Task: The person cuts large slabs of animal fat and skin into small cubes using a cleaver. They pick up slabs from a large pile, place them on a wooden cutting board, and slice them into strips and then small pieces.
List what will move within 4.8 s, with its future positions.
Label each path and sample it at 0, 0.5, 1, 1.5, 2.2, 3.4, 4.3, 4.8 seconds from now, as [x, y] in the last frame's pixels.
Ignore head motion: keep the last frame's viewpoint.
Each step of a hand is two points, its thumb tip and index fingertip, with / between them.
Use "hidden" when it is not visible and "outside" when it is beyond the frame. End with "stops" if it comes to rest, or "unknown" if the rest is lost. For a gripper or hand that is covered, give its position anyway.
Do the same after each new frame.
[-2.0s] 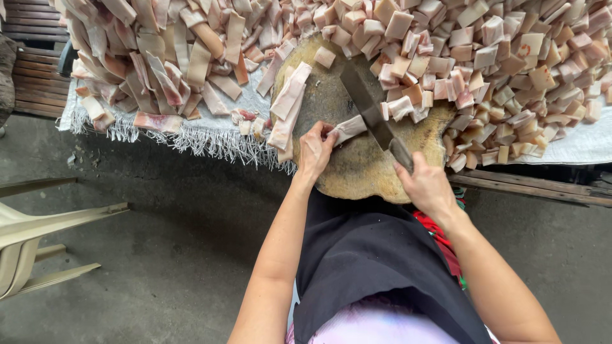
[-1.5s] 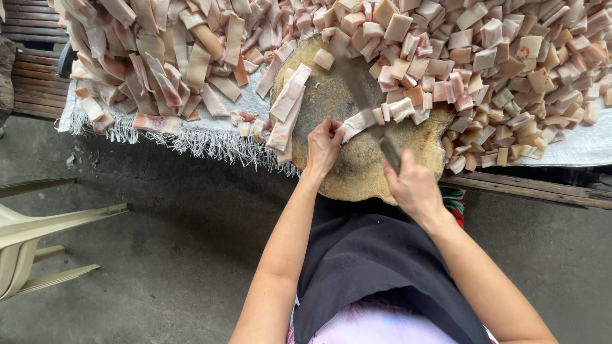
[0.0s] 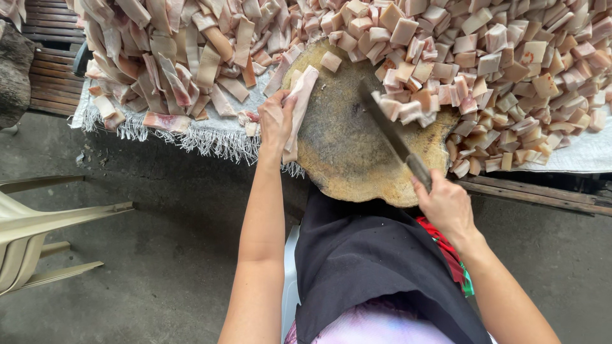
cleaver: [390, 132] [400, 121] [375, 118] [393, 79] [370, 93] [399, 118] [403, 77] [387, 88]
pale pink fat strip: [301, 94] [358, 130] [357, 130] [357, 127] [360, 127] hidden hidden hidden
pinkish white fat strip: [295, 116] [295, 116] [295, 116] [295, 116] [295, 116] [288, 101] [347, 130] [343, 132]
left hand: [295, 96]/[291, 91] [338, 134]/[335, 131] [335, 135]/[331, 133] [342, 131]/[339, 126] [348, 128]/[345, 125] [292, 114]/[287, 118] [320, 139]/[319, 136] [323, 138]/[320, 135]
right hand: [414, 180]/[427, 181] [413, 168]/[429, 170] [391, 165]/[406, 161] [406, 158]/[418, 151] [392, 168]/[404, 161] [419, 168]/[434, 169] [414, 157]/[427, 152] [408, 155]/[420, 152]

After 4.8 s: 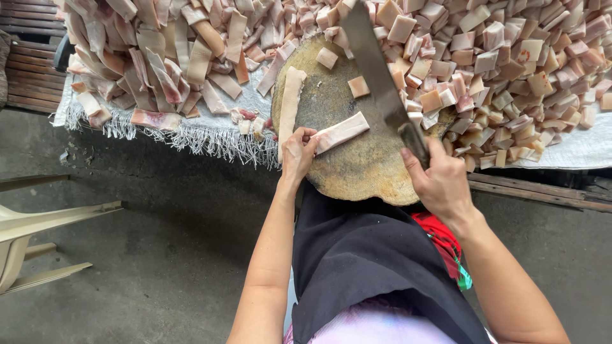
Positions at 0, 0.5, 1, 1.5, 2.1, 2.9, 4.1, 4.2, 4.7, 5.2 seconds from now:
cleaver: [382, 86] [361, 110] [355, 126] [412, 83] [375, 104] [371, 80] [377, 102] [359, 116] [387, 114] [385, 113]
long cream fat strip: [290, 107] [290, 107] [290, 107] [290, 107] [290, 107] [290, 107] [292, 109] [290, 106] [328, 104] [342, 133]
left hand: [318, 137]/[315, 134] [318, 136]/[315, 134] [324, 134]/[321, 131] [334, 133]/[331, 125] [335, 133]/[332, 129] [341, 132]/[339, 130] [298, 140]/[281, 129] [291, 134]/[280, 130] [311, 123]/[317, 86] [326, 153]/[315, 136]
right hand: [405, 153]/[416, 150] [384, 159]/[397, 161] [372, 168]/[387, 160] [419, 151]/[430, 152] [397, 160]/[408, 158] [396, 157]/[409, 148] [406, 160]/[418, 157] [392, 176]/[400, 170] [408, 165]/[423, 162] [407, 169]/[421, 170]

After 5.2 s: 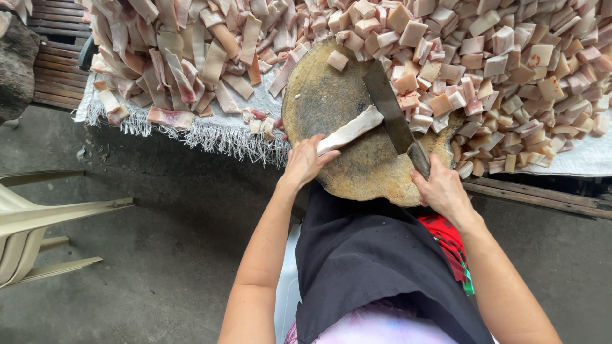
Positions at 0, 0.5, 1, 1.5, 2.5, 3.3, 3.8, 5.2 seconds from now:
cleaver: [391, 115] [385, 74] [373, 77] [366, 109] [404, 64] [356, 79] [375, 72] [376, 89]
long cream fat strip: [348, 132] [337, 134] [332, 133] [333, 137] [346, 128] [348, 128] [348, 126] hidden
left hand: [331, 153]/[320, 135] [318, 146]/[311, 147] [317, 142]/[311, 142] [323, 141]/[317, 139] [331, 135]/[328, 132] [335, 131]/[332, 127] [330, 123]/[330, 118] [232, 33]/[193, 16]
right hand: [412, 170]/[425, 172] [399, 152]/[411, 145] [397, 145]/[407, 143] [389, 157]/[400, 161] [412, 138]/[425, 139] [381, 154]/[392, 151] [396, 149]/[408, 142] [394, 133]/[407, 129]

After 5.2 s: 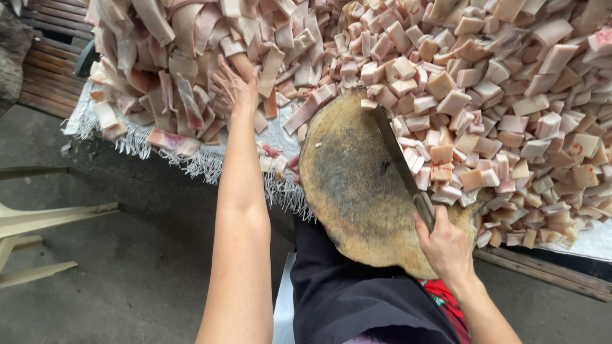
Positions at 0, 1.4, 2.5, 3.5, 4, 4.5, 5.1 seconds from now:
cleaver: [402, 164] [405, 188] [389, 184] [426, 186] [411, 204] [379, 225] [410, 205]
pink meaty fat strip: hidden [376, 187] [364, 203] [379, 202] [373, 208] hidden hidden
curved cream fat strip: hidden [318, 177] [318, 177] [318, 177] [318, 177] [324, 169] [352, 204]
left hand: [255, 76]/[216, 57] [364, 221]/[371, 198] [349, 205]/[347, 199] [362, 205]/[364, 192] [367, 202]/[362, 196] [316, 183]/[305, 162] [315, 202]/[314, 186]
right hand: [417, 217]/[431, 213] [424, 249]/[440, 249] [410, 249]/[422, 251] [434, 281]/[447, 278] [423, 274]/[435, 278] [404, 288]/[416, 279] [430, 269]/[446, 271]

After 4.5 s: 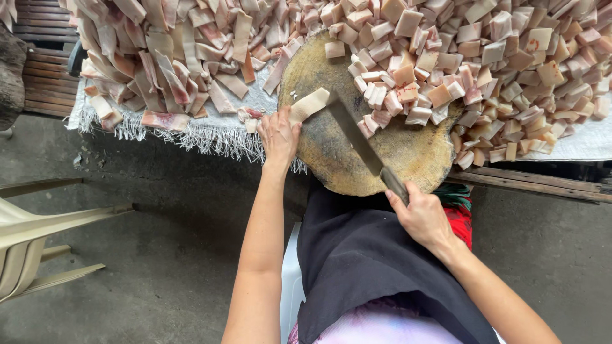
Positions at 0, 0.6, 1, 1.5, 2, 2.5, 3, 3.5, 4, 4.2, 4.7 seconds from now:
cleaver: [360, 143] [385, 122] [377, 115] [351, 110] [345, 106] [382, 70] [361, 95] [352, 113] [336, 125] [340, 113] [346, 150]
curved cream fat strip: [304, 107] [334, 133] [333, 135] [328, 138] [337, 131] [337, 133] [335, 132] [335, 135] [333, 134] [329, 136] hidden
left hand: [300, 124]/[286, 105] [300, 139]/[298, 125] [310, 145]/[302, 136] [308, 148]/[303, 144] [314, 137]/[312, 133] [322, 136]/[318, 131] [323, 134]/[322, 129] [325, 133]/[323, 129] [318, 130]/[316, 122] [330, 139]/[324, 125] [252, 77]/[245, 69]
right hand: [389, 193]/[400, 186] [411, 175]/[428, 177] [401, 171]/[413, 172] [378, 157]/[393, 158] [370, 156]/[385, 152] [394, 143]/[406, 143] [388, 157]/[400, 157] [376, 160]/[390, 162] [358, 166]/[374, 162] [370, 160]/[381, 164] [380, 188]/[390, 181]

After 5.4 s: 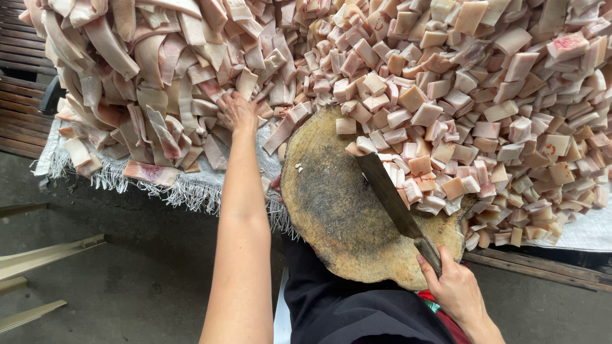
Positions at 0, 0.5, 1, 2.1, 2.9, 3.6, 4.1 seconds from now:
cleaver: [393, 203] [394, 215] [397, 211] [514, 189] [526, 190] [461, 246] [460, 236]
short white fat strip: hidden [289, 212] [313, 197] stops
short pink fat strip: hidden [303, 164] [311, 177] [374, 216] [374, 216] [374, 216] [375, 209]
left hand: [253, 104]/[236, 98] [304, 190]/[314, 175] [318, 201]/[317, 196] [408, 189]/[375, 127] [452, 74]/[488, 28] [470, 11]/[458, 19] [371, 231]/[360, 219]
right hand: [421, 260]/[433, 257] [421, 271]/[439, 270] [419, 266]/[436, 265] [508, 279]/[510, 275] [499, 259]/[504, 255] [464, 307]/[480, 301] [459, 296]/[474, 294]

